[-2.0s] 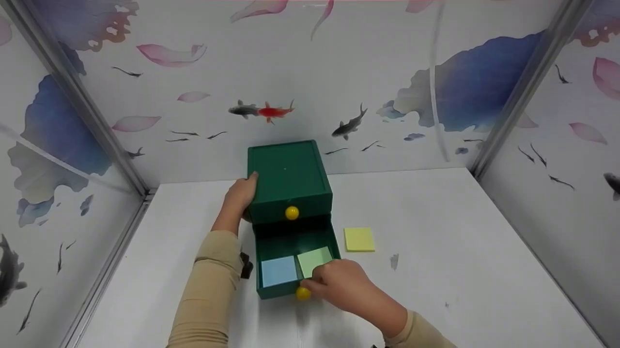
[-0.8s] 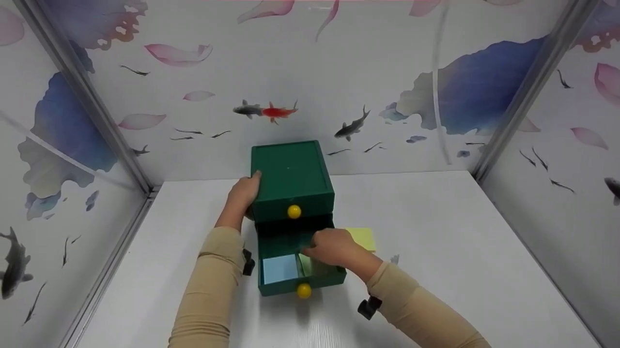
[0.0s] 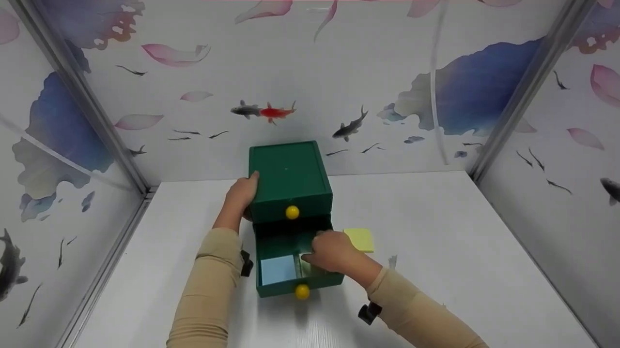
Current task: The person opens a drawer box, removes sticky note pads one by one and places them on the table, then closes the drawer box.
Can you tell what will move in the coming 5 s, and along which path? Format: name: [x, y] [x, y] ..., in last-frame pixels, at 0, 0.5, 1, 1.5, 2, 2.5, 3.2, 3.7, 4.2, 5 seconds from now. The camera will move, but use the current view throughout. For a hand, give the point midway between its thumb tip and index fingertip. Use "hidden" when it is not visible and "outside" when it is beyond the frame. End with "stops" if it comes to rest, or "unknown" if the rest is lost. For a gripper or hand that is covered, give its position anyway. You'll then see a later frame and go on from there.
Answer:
light green sticky note pad: [309, 265] [309, 263] [314, 263] [318, 262] [329, 252] [353, 243] [379, 242] [390, 234] stops
right hand: [319, 260] [320, 260] [328, 260] [329, 259] [339, 246] [360, 233] [383, 236] [397, 227] [402, 227] [400, 232]

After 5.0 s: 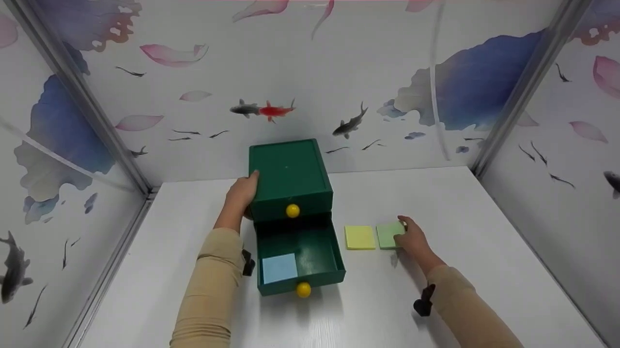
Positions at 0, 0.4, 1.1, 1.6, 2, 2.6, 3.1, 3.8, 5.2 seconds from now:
right hand: [402, 228] [404, 227] [391, 229] [373, 235] [358, 240] [330, 247] [307, 258] [293, 260] [291, 260]

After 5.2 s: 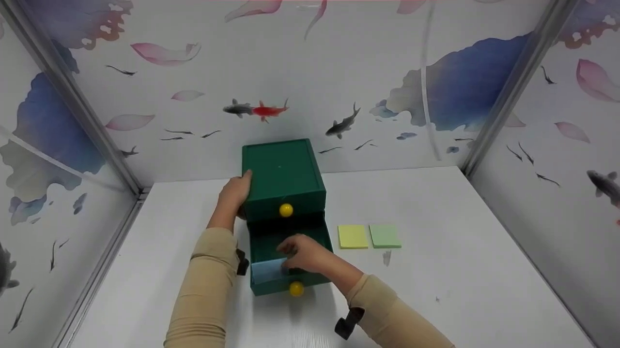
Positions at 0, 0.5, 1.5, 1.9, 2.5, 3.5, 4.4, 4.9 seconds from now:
blue sticky note pad: [270, 270] [271, 271] [288, 252] [307, 249] [342, 250] [362, 253] [357, 261] [358, 263]
right hand: [284, 260] [287, 268] [303, 246] [320, 241] [353, 243] [373, 245] [369, 255] [371, 255]

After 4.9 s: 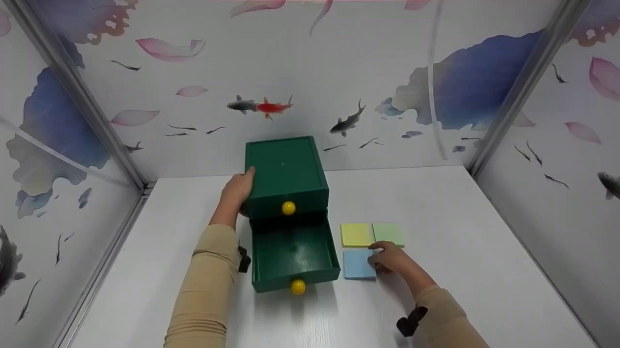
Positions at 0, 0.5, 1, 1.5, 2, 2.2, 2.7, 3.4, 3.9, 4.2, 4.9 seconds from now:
green drawer with yellow knob: [297, 280] [297, 280] [297, 280] [297, 280] [297, 280] [297, 281] [297, 278] [293, 273] [291, 260] [291, 254] [291, 241]
right hand: [374, 254] [378, 249] [365, 249] [348, 254] [341, 265] [340, 270] [341, 267] [338, 262] [336, 249] [337, 246] [336, 237]

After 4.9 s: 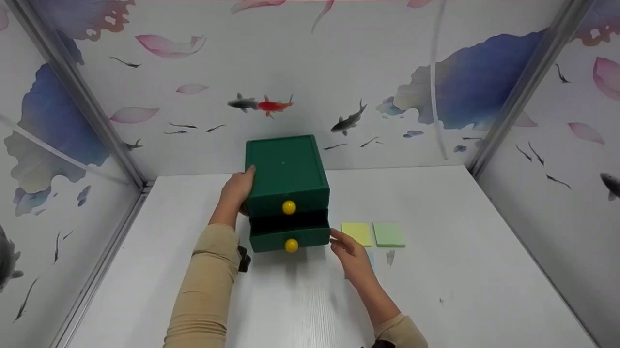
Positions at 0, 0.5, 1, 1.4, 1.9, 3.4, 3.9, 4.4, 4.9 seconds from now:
green drawer with yellow knob: [291, 241] [290, 233] [290, 227] stops
right hand: [336, 236] [330, 232] [326, 227] [323, 223] [321, 226] [307, 237] [303, 238] [295, 240] [297, 242]

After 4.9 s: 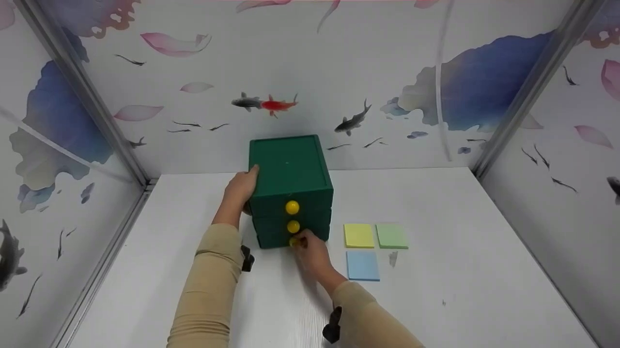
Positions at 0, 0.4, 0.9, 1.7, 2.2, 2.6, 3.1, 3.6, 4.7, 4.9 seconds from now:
green drawer with yellow knob: [294, 240] [293, 243] [294, 249] [296, 259] [297, 264] [298, 270] [299, 275] [300, 279] [302, 287] [302, 287]
right hand: [300, 242] [300, 247] [299, 256] [301, 266] [303, 271] [305, 276] [306, 281] [307, 285] [310, 292] [311, 292]

